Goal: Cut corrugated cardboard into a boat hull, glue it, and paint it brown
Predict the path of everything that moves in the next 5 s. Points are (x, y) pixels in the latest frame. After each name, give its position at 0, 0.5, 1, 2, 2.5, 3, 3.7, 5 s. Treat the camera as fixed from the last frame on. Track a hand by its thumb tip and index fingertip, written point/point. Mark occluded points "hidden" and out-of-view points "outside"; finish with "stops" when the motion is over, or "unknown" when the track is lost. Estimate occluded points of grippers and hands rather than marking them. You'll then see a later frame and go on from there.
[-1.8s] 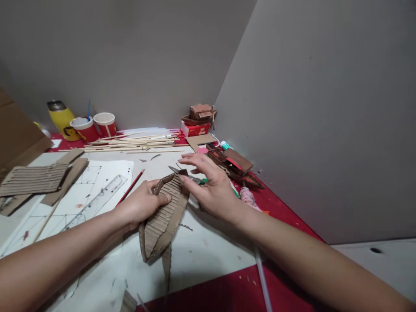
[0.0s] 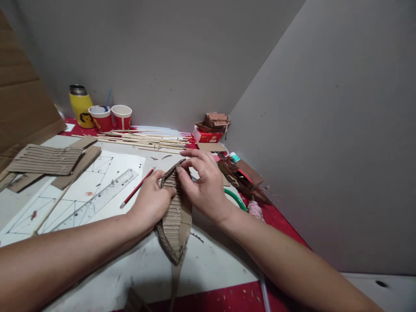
corrugated cardboard boat hull: (175, 215) (173, 205) (174, 208) (171, 204) (169, 206) (170, 207) (168, 209) (170, 205)
left hand: (179, 192)/(177, 179) (177, 185)/(178, 170) (177, 186)/(180, 169) (175, 175)/(178, 170) (174, 175)/(178, 171) (173, 173)/(177, 170) (174, 175)/(178, 172) (178, 172)/(184, 166)
right hand: (181, 167)/(179, 172) (188, 165)/(184, 157) (178, 173)/(179, 172) (181, 177)/(177, 179) (179, 170)/(178, 167) (177, 165)/(174, 170) (171, 168)/(172, 172) (179, 156)/(177, 155)

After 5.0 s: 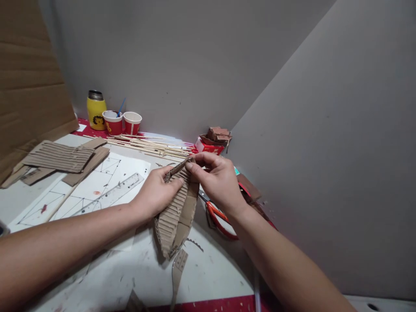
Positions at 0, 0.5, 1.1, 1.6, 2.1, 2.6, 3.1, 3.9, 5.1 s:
corrugated cardboard boat hull: (176, 209) (170, 208) (169, 208) (171, 211) (176, 206) (182, 203) (183, 203) (175, 217) (170, 207)
left hand: (186, 179)/(191, 174) (184, 176)/(190, 177) (183, 178)/(187, 179) (185, 181)/(189, 181) (187, 187)/(191, 184) (188, 201)/(186, 200) (188, 200)/(186, 201) (188, 188)/(186, 191) (185, 183)/(179, 186)
right hand: (189, 164)/(186, 163) (186, 168)/(184, 169) (183, 176)/(180, 172) (188, 173)/(187, 178) (188, 172)/(186, 177) (192, 174)/(184, 172) (195, 173)/(190, 175) (189, 179)/(184, 187) (254, 222)/(251, 220)

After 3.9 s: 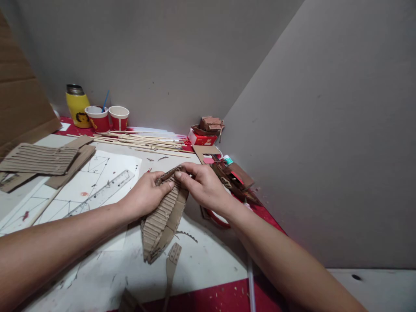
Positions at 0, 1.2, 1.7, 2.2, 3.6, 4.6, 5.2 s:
corrugated cardboard boat hull: (165, 213) (161, 203) (160, 201) (163, 205) (166, 209) (161, 212) (165, 211)
pink hot glue gun: hidden (250, 225) (251, 225) (308, 245) (232, 194) hidden hidden
left hand: (177, 183)/(177, 185) (174, 178)/(169, 181) (174, 176)/(168, 180) (177, 178)/(172, 179) (175, 181)/(173, 179) (170, 180)/(168, 185) (173, 177)/(173, 179)
right hand: (177, 173)/(174, 182) (245, 210)/(243, 208) (265, 240)/(255, 231) (277, 242)/(256, 222) (213, 198)/(209, 201) (174, 172)/(171, 175) (181, 166)/(180, 160)

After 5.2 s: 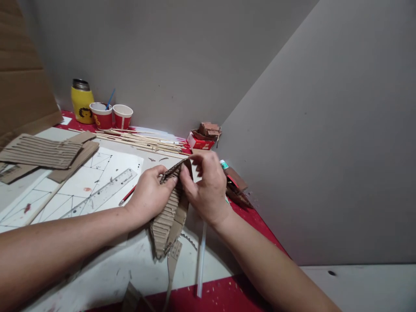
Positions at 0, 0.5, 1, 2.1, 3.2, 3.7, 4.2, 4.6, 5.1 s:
right hand: (187, 166)/(186, 161) (183, 167)/(180, 175) (179, 170)/(176, 174) (182, 170)/(182, 179) (181, 180)/(180, 185) (181, 180)/(177, 180) (180, 180)/(180, 186) (182, 181)/(182, 187) (183, 179)/(184, 187)

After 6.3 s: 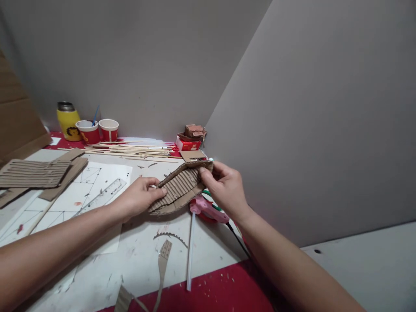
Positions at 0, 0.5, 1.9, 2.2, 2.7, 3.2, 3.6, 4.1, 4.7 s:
corrugated cardboard boat hull: (180, 189) (179, 195) (182, 180) (167, 218) (170, 233) (166, 240) (169, 236) (174, 231) (169, 230)
left hand: (172, 190)/(167, 191) (172, 200)/(169, 196) (161, 182)/(160, 181) (147, 195)/(152, 198) (159, 204)/(159, 200) (158, 212)/(160, 216) (156, 211)/(160, 210) (165, 194)/(163, 201) (159, 195)/(162, 198)
right hand: (200, 170)/(202, 177) (186, 181)/(186, 178) (187, 192)/(186, 174) (201, 188)/(198, 169) (168, 206)/(166, 211) (165, 208)/(162, 210) (163, 203)/(163, 203) (163, 200)/(165, 196) (156, 202)/(164, 201)

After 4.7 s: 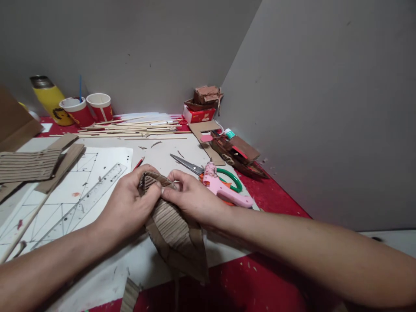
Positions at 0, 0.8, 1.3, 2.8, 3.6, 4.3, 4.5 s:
corrugated cardboard boat hull: (174, 224) (164, 193) (166, 200) (176, 226) stops
left hand: (160, 184)/(164, 187) (152, 167)/(150, 168) (156, 178)/(155, 174) (160, 191)/(159, 172) (166, 191)/(167, 190) stops
right hand: (158, 191)/(167, 188) (225, 183)/(223, 182) (200, 199)/(191, 190) (156, 178)/(156, 181) (235, 203)/(233, 197) (293, 209)/(283, 200) (242, 190)/(235, 185)

